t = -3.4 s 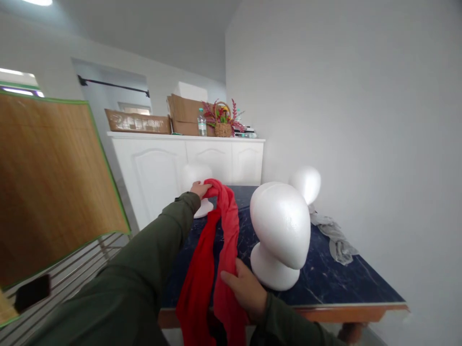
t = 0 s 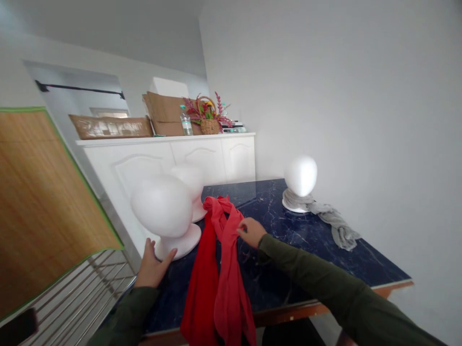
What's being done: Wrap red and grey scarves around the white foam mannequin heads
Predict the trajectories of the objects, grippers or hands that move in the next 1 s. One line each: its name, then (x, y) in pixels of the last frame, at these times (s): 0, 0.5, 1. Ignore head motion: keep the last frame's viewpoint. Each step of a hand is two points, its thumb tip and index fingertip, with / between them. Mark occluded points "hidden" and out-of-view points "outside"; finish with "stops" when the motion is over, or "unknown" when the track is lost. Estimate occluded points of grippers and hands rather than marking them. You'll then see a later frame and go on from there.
white foam mannequin head: (300, 182) (300, 182) (307, 196)
grey scarf: (333, 220) (328, 222) (323, 223)

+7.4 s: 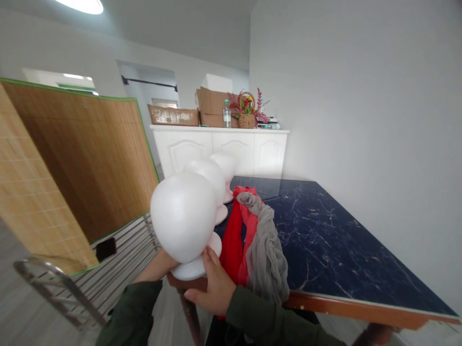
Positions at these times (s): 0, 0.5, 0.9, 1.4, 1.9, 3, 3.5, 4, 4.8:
white foam mannequin head: (185, 223) (185, 221) (186, 220) (186, 220) (186, 220) (186, 220) (256, 206) (317, 195) (319, 202)
grey scarf: (266, 250) (266, 250) (266, 250) (266, 250) (266, 250) (266, 250) (266, 250) (266, 250) (278, 254)
right hand: (186, 305)/(203, 249) (242, 288)/(243, 251) (302, 252)/(301, 241) (297, 262)/(291, 249) (298, 262)/(291, 249) (225, 249)/(229, 220) unknown

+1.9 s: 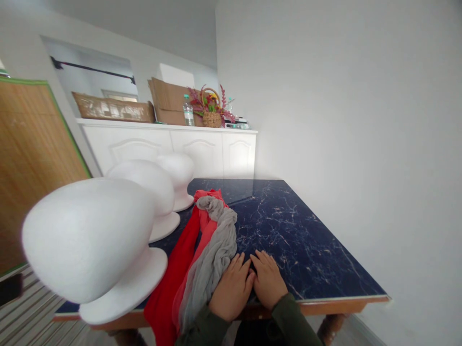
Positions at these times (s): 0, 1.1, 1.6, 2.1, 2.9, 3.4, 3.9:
white foam mannequin head: (95, 245) (95, 245) (199, 216) (270, 196) (275, 204) stops
grey scarf: (213, 257) (213, 257) (213, 257) (213, 257) (221, 271) (240, 276) (294, 233)
right hand: (255, 271)/(250, 257) (157, 275)/(169, 235) unknown

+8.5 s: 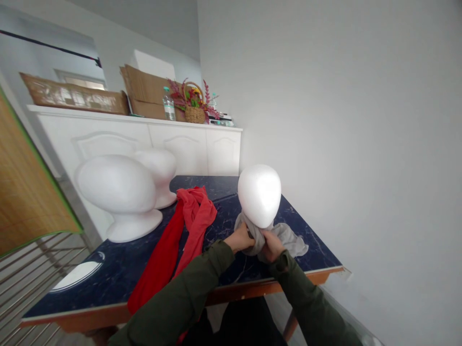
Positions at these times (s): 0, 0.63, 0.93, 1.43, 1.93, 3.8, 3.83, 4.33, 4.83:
grey scarf: (260, 240) (263, 244) (259, 241) (259, 247) (253, 240) (254, 267) (254, 267) (259, 264) (260, 261)
left hand: (256, 244)/(254, 226) (254, 239)/(255, 230) (251, 228)/(252, 228) (249, 234)/(251, 232) (234, 225)/(242, 226) unknown

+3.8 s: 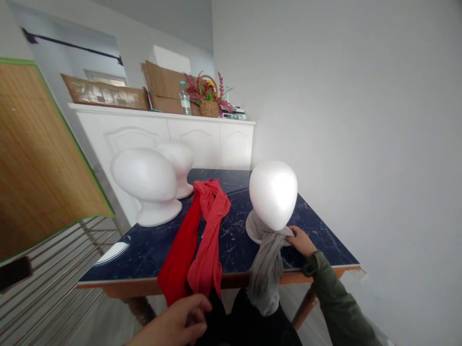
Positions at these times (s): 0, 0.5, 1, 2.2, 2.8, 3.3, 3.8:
white foam mannequin head: (147, 185) (147, 185) (147, 185) (147, 185) (147, 185) (146, 184) (215, 177)
white foam mannequin head: (273, 200) (273, 200) (281, 195) (291, 174) stops
grey scarf: (268, 257) (273, 254) (275, 251) (318, 229) stops
left hand: (212, 320)/(219, 308) (260, 258)/(254, 232) (275, 230)/(263, 212) (286, 228)/(287, 222) (153, 212)/(133, 205) (165, 203)/(137, 193) (230, 208)/(208, 185)
right hand: (287, 237)/(285, 233) (286, 237)/(284, 230) (276, 240)/(282, 217) (311, 211)/(310, 201) (241, 226)/(240, 217) (154, 200)/(171, 181) (213, 233)/(239, 199)

